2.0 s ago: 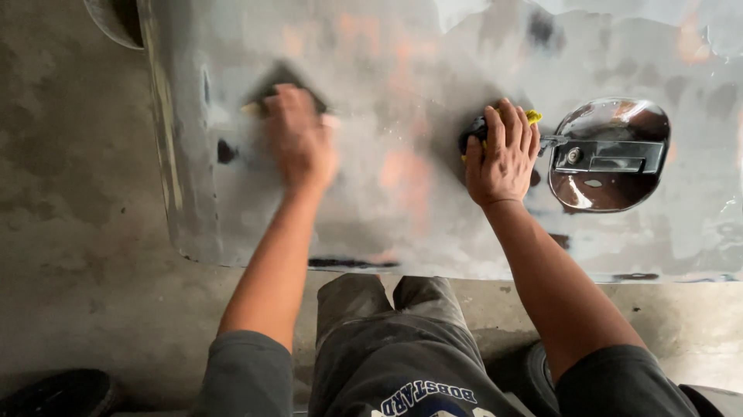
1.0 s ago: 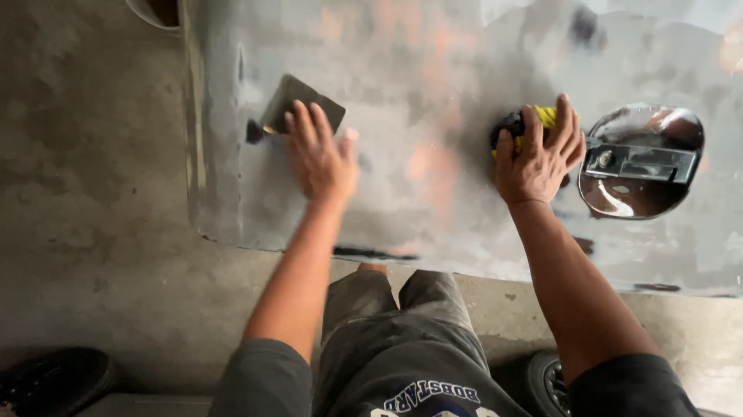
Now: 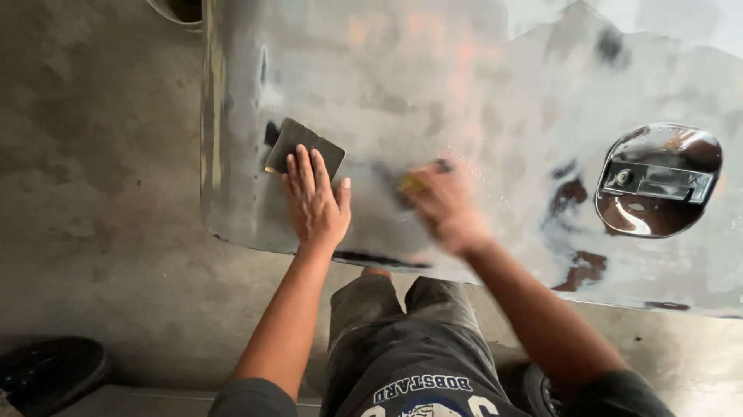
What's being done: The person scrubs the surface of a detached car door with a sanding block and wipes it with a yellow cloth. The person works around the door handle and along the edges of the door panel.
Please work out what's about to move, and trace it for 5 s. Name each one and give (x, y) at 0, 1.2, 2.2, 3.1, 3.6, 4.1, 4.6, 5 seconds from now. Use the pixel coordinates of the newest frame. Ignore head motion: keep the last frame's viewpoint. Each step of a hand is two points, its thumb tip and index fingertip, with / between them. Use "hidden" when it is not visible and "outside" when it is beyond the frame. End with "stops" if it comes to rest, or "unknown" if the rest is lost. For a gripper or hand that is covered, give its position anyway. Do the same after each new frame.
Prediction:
dark sanding block with yellow edge: (305, 154) (317, 183) (392, 147) (465, 202) (427, 192) (416, 208) (436, 243) (350, 198)
yellow and black cloth: (423, 183) (462, 160) (571, 147) (562, 146) (538, 168) stops
left hand: (347, 180)/(313, 150) (356, 208)/(327, 178) (415, 182)/(400, 140) (469, 252)/(480, 213) (442, 250)/(437, 202) (426, 267)/(423, 224) (430, 270)/(447, 239) (382, 227)/(378, 198)
right hand: (426, 202)/(409, 182) (452, 189)/(449, 149) (549, 155)/(576, 128) (538, 159)/(565, 127) (504, 182)/(533, 153) stops

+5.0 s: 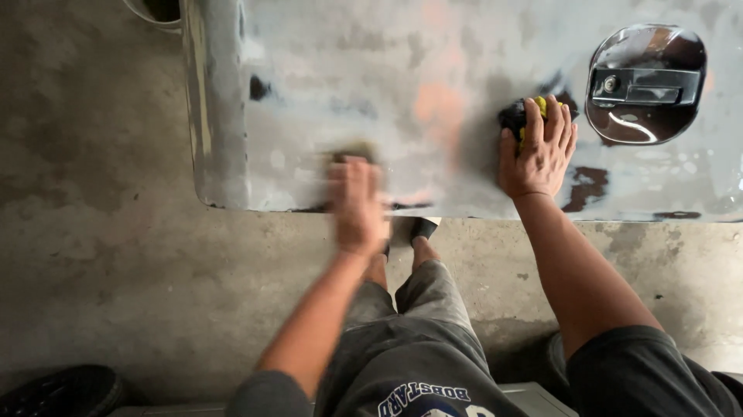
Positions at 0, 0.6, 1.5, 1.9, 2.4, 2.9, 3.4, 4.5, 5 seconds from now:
dark sanding block with yellow edge: (352, 171) (473, 208) (425, 192) (352, 169) (365, 148) (412, 143) (409, 182) (350, 120) (444, 131)
yellow and black cloth: (536, 117) (535, 115) (535, 115) (538, 115) (538, 116) (539, 119) (531, 121) (548, 126) (552, 129)
left hand: (387, 198)/(380, 166) (465, 248)/(480, 214) (425, 217)/(431, 183) (383, 194)/(364, 160) (394, 161)/(375, 134) (436, 177)/(433, 149) (410, 209)/(420, 181) (381, 136)/(366, 113) (461, 149)/(462, 120)
right hand: (505, 133)/(529, 100) (504, 133)/(528, 100) (505, 132)/(530, 99) (508, 130)/(532, 98) (509, 134)/(533, 102) (507, 134)/(531, 102) (503, 131)/(526, 102) (522, 134)/(552, 108) (525, 137)/(555, 112)

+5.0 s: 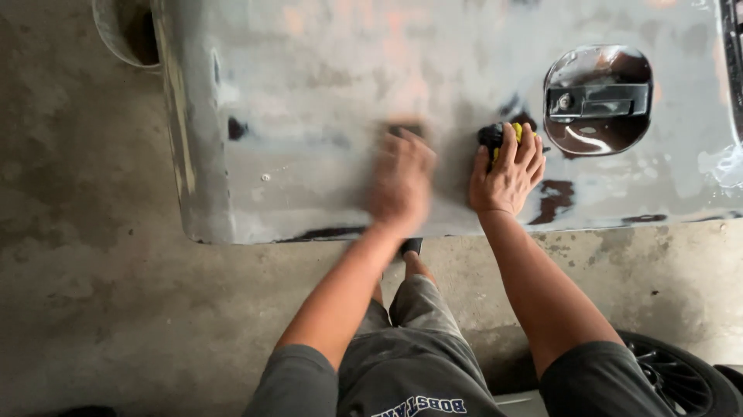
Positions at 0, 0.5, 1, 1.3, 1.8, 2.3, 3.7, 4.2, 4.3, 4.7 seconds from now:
dark sanding block with yellow edge: (404, 149) (447, 171) (425, 164) (424, 155) (440, 157) (444, 130) (409, 22) (288, 108) (268, 134) (270, 148)
yellow and black cloth: (505, 140) (504, 141) (504, 140) (508, 140) (495, 138) (512, 137) (511, 140) (523, 85) (518, 34) (361, 195)
left hand: (422, 165)/(420, 137) (430, 181)/(443, 160) (417, 195)/(434, 174) (431, 183)/(436, 160) (432, 187)/(444, 163) (432, 160)/(447, 139) (450, 74)/(453, 43) (319, 126)/(305, 102) (302, 149)/(284, 132) (302, 164)/(288, 146)
right hand: (482, 150)/(507, 124) (483, 151)/(507, 125) (484, 150)/(507, 124) (486, 149)/(509, 124) (477, 159)/(489, 125) (493, 149)/(510, 122) (493, 158)/(510, 127) (505, 96)/(525, 65) (484, 51)/(511, 19) (370, 208)/(348, 192)

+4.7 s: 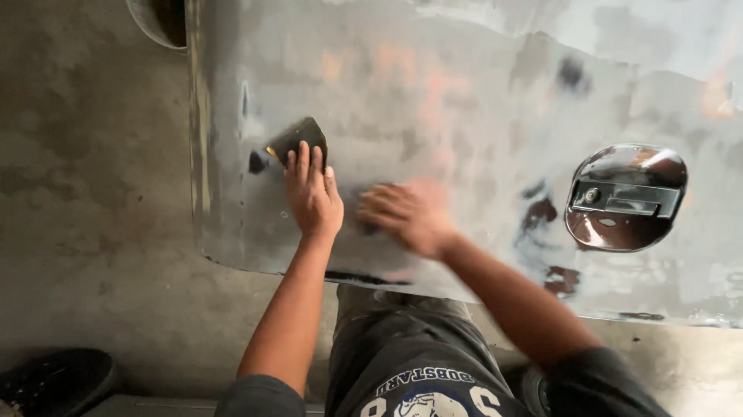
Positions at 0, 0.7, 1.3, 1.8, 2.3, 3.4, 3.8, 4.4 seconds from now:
dark sanding block with yellow edge: (298, 147) (330, 141) (488, 185) (517, 210) (497, 127) (467, 150) (412, 136) (522, 247)
yellow and black cloth: (381, 207) (512, 183) (589, 201) (582, 194) stops
left hand: (328, 169)/(317, 147) (360, 171)/(350, 141) (479, 208)/(502, 189) (495, 234)/(518, 219) (513, 178)/(522, 150) (491, 180)/(489, 155) (442, 174)/(441, 153) (510, 284)/(530, 268)
right hand: (387, 222)/(369, 203) (513, 204)/(506, 174) (568, 212)/(597, 189) (570, 202)/(602, 181) (568, 202)/(602, 181) (562, 201)/(593, 174) stops

